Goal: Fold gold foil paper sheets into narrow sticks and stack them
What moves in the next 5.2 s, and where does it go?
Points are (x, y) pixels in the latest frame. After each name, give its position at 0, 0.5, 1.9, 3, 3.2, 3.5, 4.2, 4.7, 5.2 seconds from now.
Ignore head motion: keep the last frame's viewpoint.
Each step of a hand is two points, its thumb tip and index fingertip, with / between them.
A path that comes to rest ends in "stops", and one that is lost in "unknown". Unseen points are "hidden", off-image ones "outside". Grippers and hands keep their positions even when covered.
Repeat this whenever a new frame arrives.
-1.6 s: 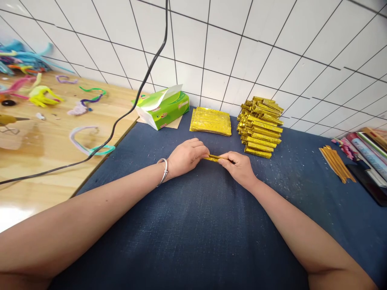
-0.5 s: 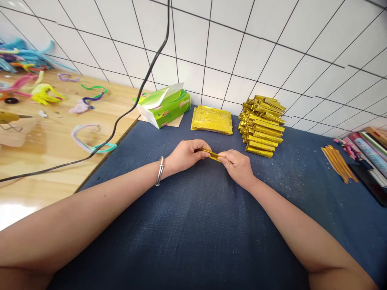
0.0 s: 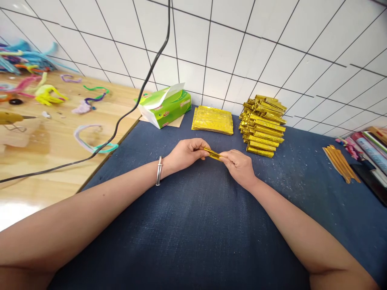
folded gold foil sheet: (215, 155) (215, 157) (212, 164) (211, 171) (210, 172) (211, 171) (214, 171) (201, 166) (210, 171)
left hand: (208, 153)/(209, 153) (212, 156)/(214, 155) (207, 164)/(207, 165) (200, 177)/(200, 178) (204, 191)/(201, 181) (210, 197)/(210, 178) (215, 199)/(216, 175) (214, 200)/(216, 175) (211, 199)/(214, 176)
right hand: (221, 158)/(217, 157) (220, 161)/(216, 158) (220, 166)/(215, 164) (226, 178)/(222, 181) (229, 183)/(224, 184) (230, 183)/(224, 184) (225, 185)/(217, 180) (217, 181)/(206, 165) (225, 187)/(216, 167)

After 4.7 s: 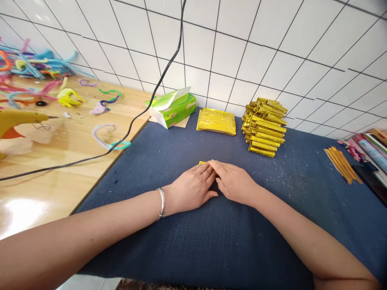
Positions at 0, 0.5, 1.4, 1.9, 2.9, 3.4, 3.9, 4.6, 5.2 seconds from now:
folded gold foil sheet: (206, 164) (214, 169) (214, 168) (213, 169) (214, 169) (217, 170) (219, 171) (214, 166) (216, 169)
left hand: (218, 195)/(220, 172) (215, 193)/(218, 173) (213, 195)/(218, 172) (205, 188)/(211, 169) (195, 174)/(205, 172) (209, 179)/(210, 173) (212, 184)/(217, 171) (210, 187)/(216, 173) (202, 180)/(212, 170)
right hand: (221, 178)/(211, 163) (228, 184)/(220, 165) (220, 190)/(217, 169) (223, 191)/(218, 173) (235, 187)/(225, 175) (228, 186)/(223, 178) (226, 186)/(223, 178) (213, 191)/(213, 170) (230, 181)/(222, 173)

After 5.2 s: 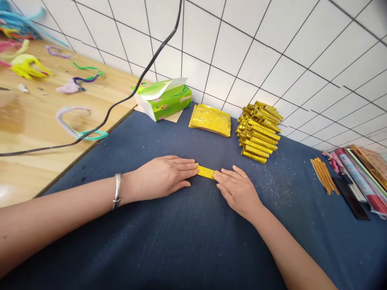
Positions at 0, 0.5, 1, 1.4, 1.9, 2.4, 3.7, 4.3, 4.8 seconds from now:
left hand: (189, 183)/(201, 173) (187, 174)/(193, 172) (195, 170)/(197, 168) (194, 172)/(203, 171) (187, 171)/(196, 170) (185, 171)/(196, 169) (194, 187)/(204, 175) (191, 190)/(204, 177) (196, 182)/(207, 169)
right hand: (219, 186)/(212, 177) (221, 182)/(214, 176) (218, 178)/(210, 170) (213, 178)/(203, 167) (225, 183)/(211, 172) (229, 184)/(216, 174) (202, 199)/(204, 171) (202, 199)/(203, 172) (210, 186)/(207, 166)

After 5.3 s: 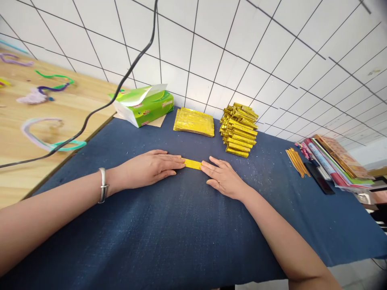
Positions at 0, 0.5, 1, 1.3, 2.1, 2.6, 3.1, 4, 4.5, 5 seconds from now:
left hand: (176, 174)/(187, 167) (175, 171)/(184, 168) (176, 173)/(182, 170) (185, 177)/(191, 164) (179, 176)/(188, 164) (176, 175)/(186, 164) (182, 175)/(186, 167) (181, 174)/(191, 167) (171, 170)/(185, 166) (171, 164)/(180, 162)
right hand: (207, 182)/(200, 168) (211, 180)/(202, 169) (210, 180)/(202, 170) (200, 178)/(198, 165) (205, 181)/(200, 166) (209, 180)/(202, 167) (199, 179)/(198, 164) (197, 182)/(191, 165) (208, 183)/(199, 169) (211, 180)/(204, 169)

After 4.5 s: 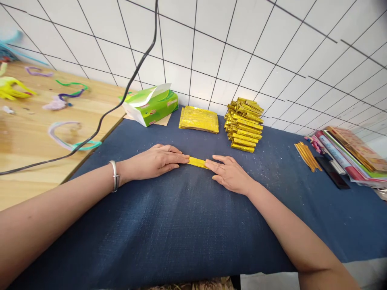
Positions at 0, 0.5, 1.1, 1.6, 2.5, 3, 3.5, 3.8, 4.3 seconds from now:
left hand: (179, 166)/(191, 161) (178, 160)/(187, 159) (180, 160)/(186, 158) (181, 159)/(187, 157) (181, 165)/(186, 164) (182, 168)/(185, 168) (181, 168)/(189, 167) (181, 169)/(193, 170) (181, 168)/(189, 170)
right hand: (214, 178)/(205, 164) (217, 175)/(210, 164) (216, 174)/(209, 164) (216, 173)/(209, 165) (216, 176)/(210, 168) (215, 176)/(209, 171) (216, 176)/(211, 171) (207, 180)/(202, 166) (212, 178)/(206, 170)

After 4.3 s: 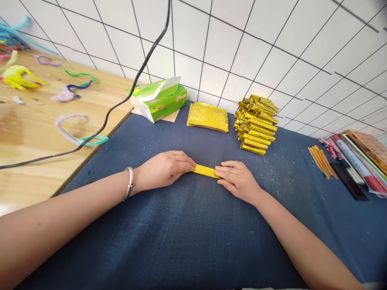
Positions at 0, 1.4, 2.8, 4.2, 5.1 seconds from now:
left hand: (189, 170)/(197, 172) (191, 164)/(192, 164) (192, 172)/(195, 171) (193, 168)/(195, 169) (193, 184)/(202, 179)
right hand: (221, 182)/(215, 173) (219, 183)/(216, 177) (220, 178)/(218, 176) (221, 174)/(225, 178) (218, 182)/(209, 175)

